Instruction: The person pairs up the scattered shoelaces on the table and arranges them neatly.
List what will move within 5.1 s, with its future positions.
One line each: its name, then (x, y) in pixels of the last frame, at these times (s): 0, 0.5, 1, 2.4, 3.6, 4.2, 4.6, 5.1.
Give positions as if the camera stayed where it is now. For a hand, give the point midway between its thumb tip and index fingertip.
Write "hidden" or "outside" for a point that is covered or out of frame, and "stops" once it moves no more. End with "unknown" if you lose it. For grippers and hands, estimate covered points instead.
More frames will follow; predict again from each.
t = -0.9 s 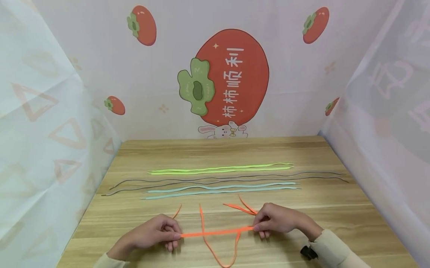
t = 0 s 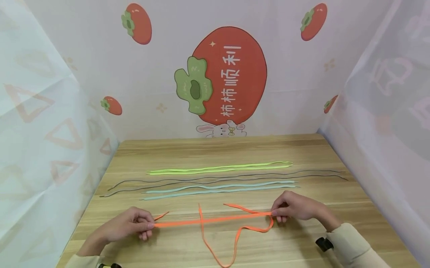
orange shoelace: (214, 220) (218, 211) (222, 205) (222, 195) stops
left hand: (148, 230) (147, 222) (146, 217) (134, 205) (135, 204) (189, 213) (218, 226) (228, 234)
right hand: (271, 218) (284, 208) (293, 200) (301, 193) (302, 189) (258, 208) (243, 227) (235, 232)

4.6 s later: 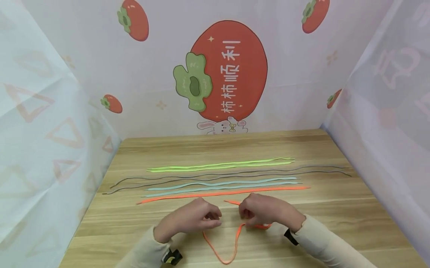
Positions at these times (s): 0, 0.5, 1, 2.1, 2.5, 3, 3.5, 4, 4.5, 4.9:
orange shoelace: (239, 233) (232, 233) (226, 226) (216, 230) (212, 230) (210, 226) (209, 224) (211, 221) (216, 217) (219, 211)
left hand: (218, 224) (228, 232) (226, 232) (203, 237) (193, 238) (181, 237) (177, 237) (171, 235) (161, 232) (154, 225)
right hand: (243, 224) (236, 229) (227, 228) (247, 231) (254, 228) (264, 221) (274, 213) (280, 211) (288, 206) (294, 202)

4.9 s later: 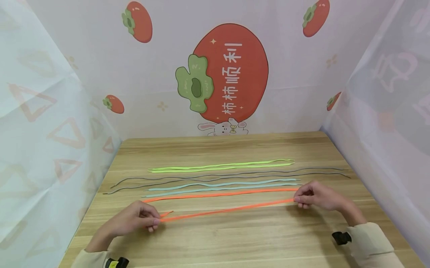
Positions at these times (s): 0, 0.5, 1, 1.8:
orange shoelace: (219, 211) (223, 206) (224, 202) (224, 199)
left hand: (155, 225) (146, 216) (134, 211) (136, 209)
right hand: (294, 203) (300, 201) (305, 197) (305, 196)

